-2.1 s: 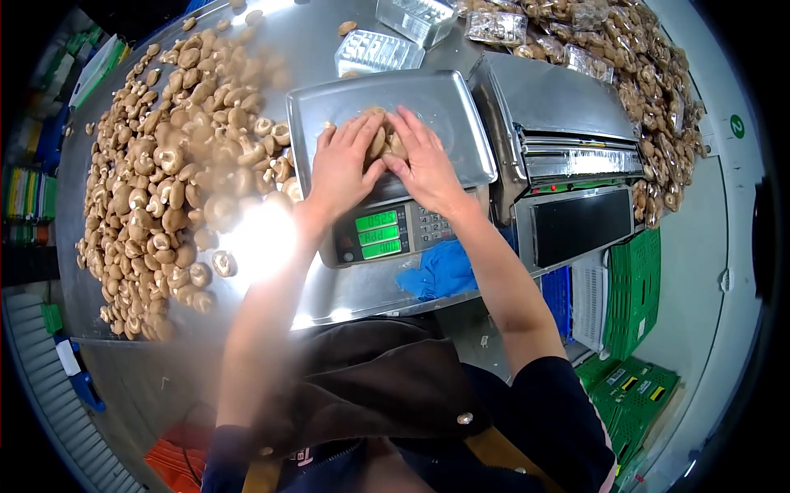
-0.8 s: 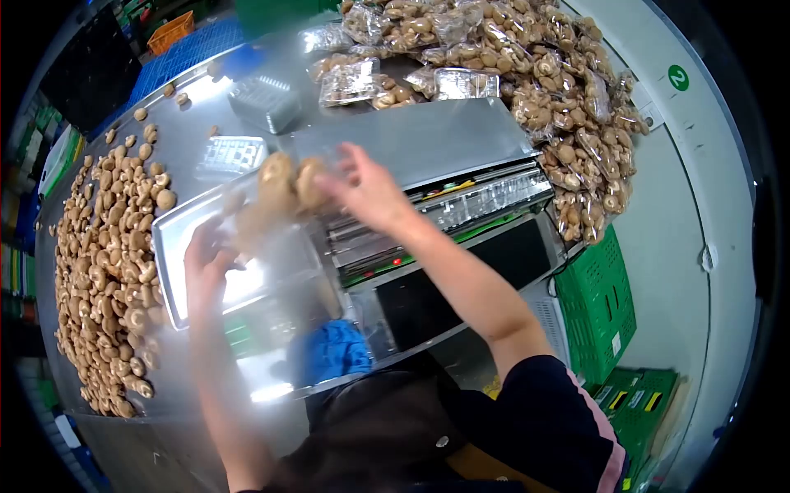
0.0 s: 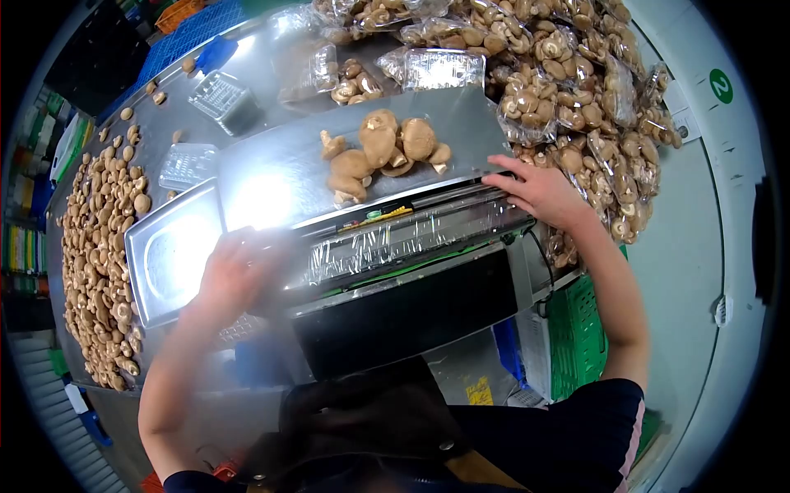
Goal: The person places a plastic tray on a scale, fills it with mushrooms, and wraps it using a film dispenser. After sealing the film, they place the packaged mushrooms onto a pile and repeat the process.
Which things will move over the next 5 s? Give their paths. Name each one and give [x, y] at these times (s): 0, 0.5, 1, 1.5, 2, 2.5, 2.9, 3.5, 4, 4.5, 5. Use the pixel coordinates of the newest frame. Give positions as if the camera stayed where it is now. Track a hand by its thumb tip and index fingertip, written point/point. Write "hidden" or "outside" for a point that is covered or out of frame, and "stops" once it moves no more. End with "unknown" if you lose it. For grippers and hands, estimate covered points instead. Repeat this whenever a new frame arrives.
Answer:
clear plastic tray of mushrooms: [384, 153] [384, 153] [389, 172] [398, 313] [361, 389] [313, 443] [301, 456] [312, 328] hidden hidden hidden
sheet of cling film: [389, 244] [390, 216] [382, 168] [398, 311] [366, 385] [314, 441] [301, 455] [312, 327] hidden hidden hidden
left hand: [269, 263]/[290, 239] [159, 283]/[173, 286] [336, 172]/[316, 178] [331, 309]/[320, 312] [257, 368]/[251, 390] [287, 398]/[284, 398] [291, 435]/[309, 408] [305, 401]/[324, 390] [246, 397]/[253, 387] [155, 383]/[154, 376] [141, 354]/[142, 349]
right hand: [510, 196]/[489, 176] [586, 173]/[571, 167] [448, 129]/[457, 143] [464, 275]/[468, 275] [466, 343]/[473, 369] [281, 431]/[282, 435] [309, 438]/[301, 435] [374, 287]/[376, 320] [181, 290]/[200, 313] [164, 194]/[157, 167] [178, 192]/[172, 162]

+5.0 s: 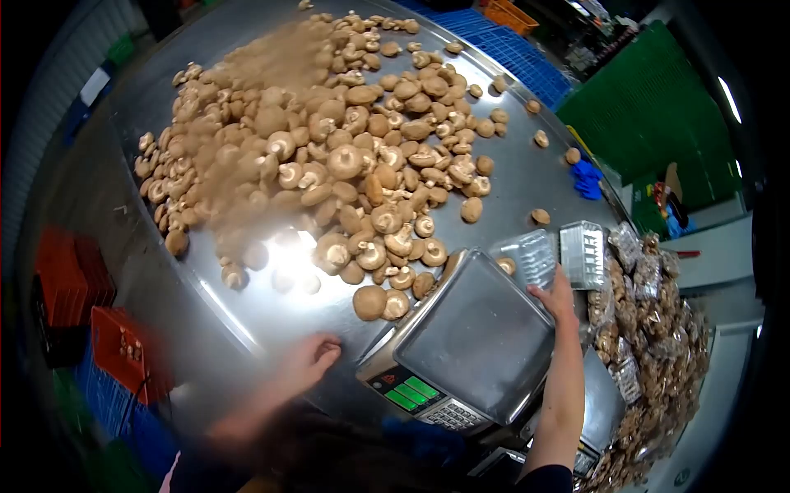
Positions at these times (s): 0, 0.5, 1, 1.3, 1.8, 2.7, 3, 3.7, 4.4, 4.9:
clear plastic tray of mushrooms: hidden hidden [545, 262] [346, 350] [319, 327] [332, 278] [394, 312] [466, 354] stops
small brown mushroom: hidden hidden hidden hidden hidden [295, 275] [353, 308] [355, 394] [327, 386] [410, 344]
left hand: [336, 352]/[337, 343] [345, 363]/[346, 352] [335, 371]/[335, 357] [309, 343]/[315, 340] [284, 320]/[288, 317] [285, 283]/[290, 268] [336, 326]/[347, 306] [369, 345]/[374, 321] [327, 377]/[337, 365] [416, 343]/[427, 324]
right hand: [531, 290]/[551, 265] [529, 285]/[558, 258] [576, 270]/[580, 260] [381, 357]/[374, 340] [350, 349]/[355, 336] [368, 304]/[372, 286] [438, 343]/[444, 324] [482, 395]/[519, 371] [491, 409]/[516, 389] [507, 387]/[514, 374]

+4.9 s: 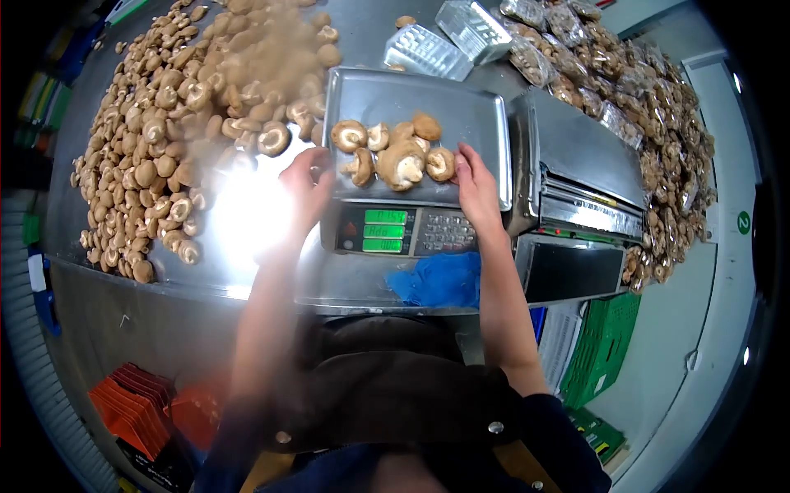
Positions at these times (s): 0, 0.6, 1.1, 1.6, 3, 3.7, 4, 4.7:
clear plastic tray of mushrooms: [393, 153] [393, 153] [393, 153] [393, 153] [582, 168] [625, 176] [625, 176] [631, 191]
sheet of cling film: hidden hidden hidden hidden [585, 217] [585, 217] [583, 221] [595, 180]
small brown mushroom: hidden hidden hidden [349, 198] [265, 234] stops
left hand: [326, 170]/[324, 149] [263, 194]/[248, 180] [224, 194]/[218, 175] [326, 207]/[337, 194] [543, 183]/[533, 147] [588, 198]/[605, 184] [598, 217]/[606, 212] [616, 181]/[603, 166]
right hand: [459, 159]/[462, 147] [473, 210]/[474, 190] [453, 228]/[448, 211] [336, 232]/[338, 182] [604, 180]/[607, 158] [651, 223]/[656, 208] [643, 231]/[641, 225] [654, 180]/[649, 184]

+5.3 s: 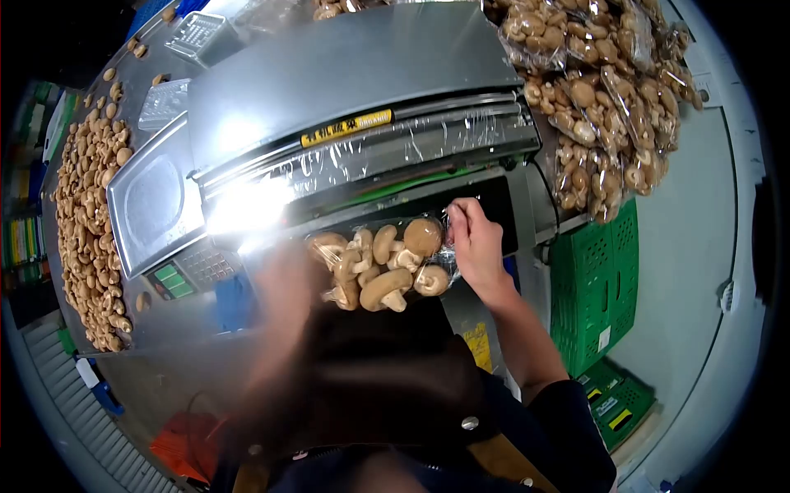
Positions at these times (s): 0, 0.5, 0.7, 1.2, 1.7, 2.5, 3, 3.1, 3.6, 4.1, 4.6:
clear plastic tray of mushrooms: [380, 265] [367, 331] [361, 334] [336, 435] [342, 430] [295, 373] [203, 90] outside hidden hidden hidden
sheet of cling film: [380, 261] [373, 326] [367, 330] [354, 425] [355, 418] [323, 358] [272, 63] outside hidden hidden hidden
handful of brown mushrooms: hidden hidden hidden hidden hidden hidden hidden hidden hidden [118, 214] [108, 237]
left hand: [297, 246]/[298, 252] [251, 319]/[248, 337] [295, 335]/[291, 338] [235, 305]/[248, 324] [347, 373]/[351, 370] [295, 320]/[310, 308] [170, 312]/[181, 309] [149, 318]/[151, 310] [131, 295]/[125, 289] [136, 250]/[122, 234] [127, 252]/[111, 245]
right hand: [453, 212]/[454, 210] [452, 274]/[459, 300] [404, 302]/[411, 313] [287, 404]/[288, 396] [322, 365]/[318, 352] [302, 361]/[270, 344] [210, 74]/[241, 46] outside [124, 155]/[127, 140] [128, 164]/[145, 141] [97, 236]/[99, 209]

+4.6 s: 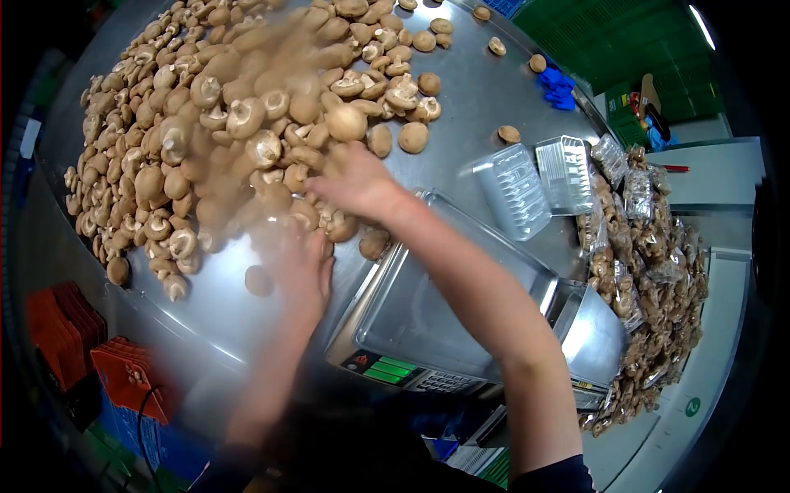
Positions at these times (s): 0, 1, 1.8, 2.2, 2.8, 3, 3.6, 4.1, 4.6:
clear plastic tray of mushrooms: hidden hidden hidden hidden hidden [515, 192] [264, 366] [268, 285] [265, 232]
stack of clear plastic trays: [509, 191] [509, 191] [505, 189] [506, 186] [502, 176] [506, 190] stops
handful of brown mushrooms: [327, 216] [302, 243] [270, 214] [281, 228] hidden hidden hidden hidden hidden
left hand: [328, 263]/[319, 232] [331, 294]/[310, 249] [280, 268]/[283, 247] [283, 261]/[283, 242] [277, 316]/[273, 300] [251, 341]/[241, 322] [217, 371]/[225, 370] [230, 301]/[230, 291] [230, 248]/[227, 235]
right hand: [309, 190]/[336, 147] [321, 272]/[331, 244] [518, 187]/[537, 164] [513, 215]/[539, 187] [513, 219]/[541, 191] [532, 207]/[550, 187] [310, 382]/[312, 344] [307, 299]/[306, 284] [305, 243]/[303, 222]

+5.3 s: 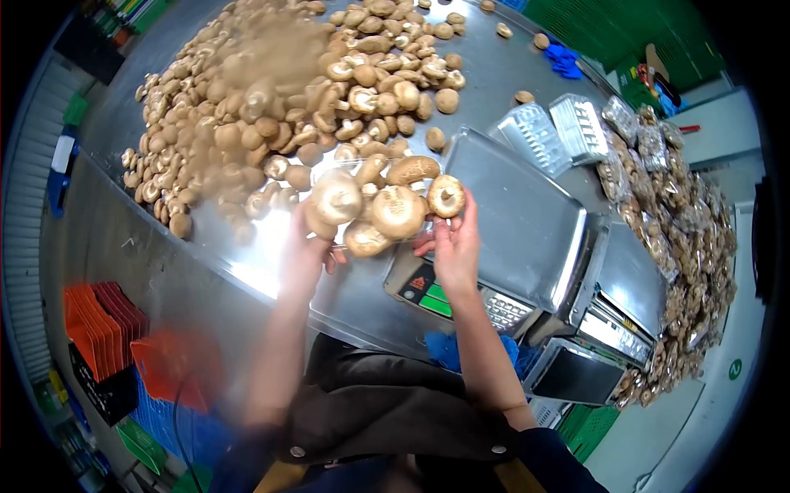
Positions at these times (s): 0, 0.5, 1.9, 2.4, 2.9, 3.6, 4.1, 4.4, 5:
clear plastic tray of mushrooms: [383, 207] [501, 239] [499, 242] [499, 242] [499, 242] [504, 248] [512, 255] [495, 245] [571, 289]
large brown mushroom: [397, 211] [517, 241] [524, 249] [528, 253] [485, 275] [390, 315] [390, 315] [390, 315] hidden
left hand: [329, 235]/[324, 204] [441, 246]/[446, 212] [322, 294]/[347, 296] [341, 264]/[345, 255] [376, 270]/[389, 257] [504, 253]/[507, 219] [503, 242]/[495, 207] [442, 245]/[445, 213] [521, 289]/[529, 262]
right hand: [440, 220]/[458, 186] [534, 264]/[554, 243] [392, 358]/[388, 326] [537, 279]/[543, 257] [491, 321]/[505, 301] [525, 258]/[530, 235] [542, 256]/[556, 227] [546, 275]/[554, 254] [597, 319]/[615, 293]

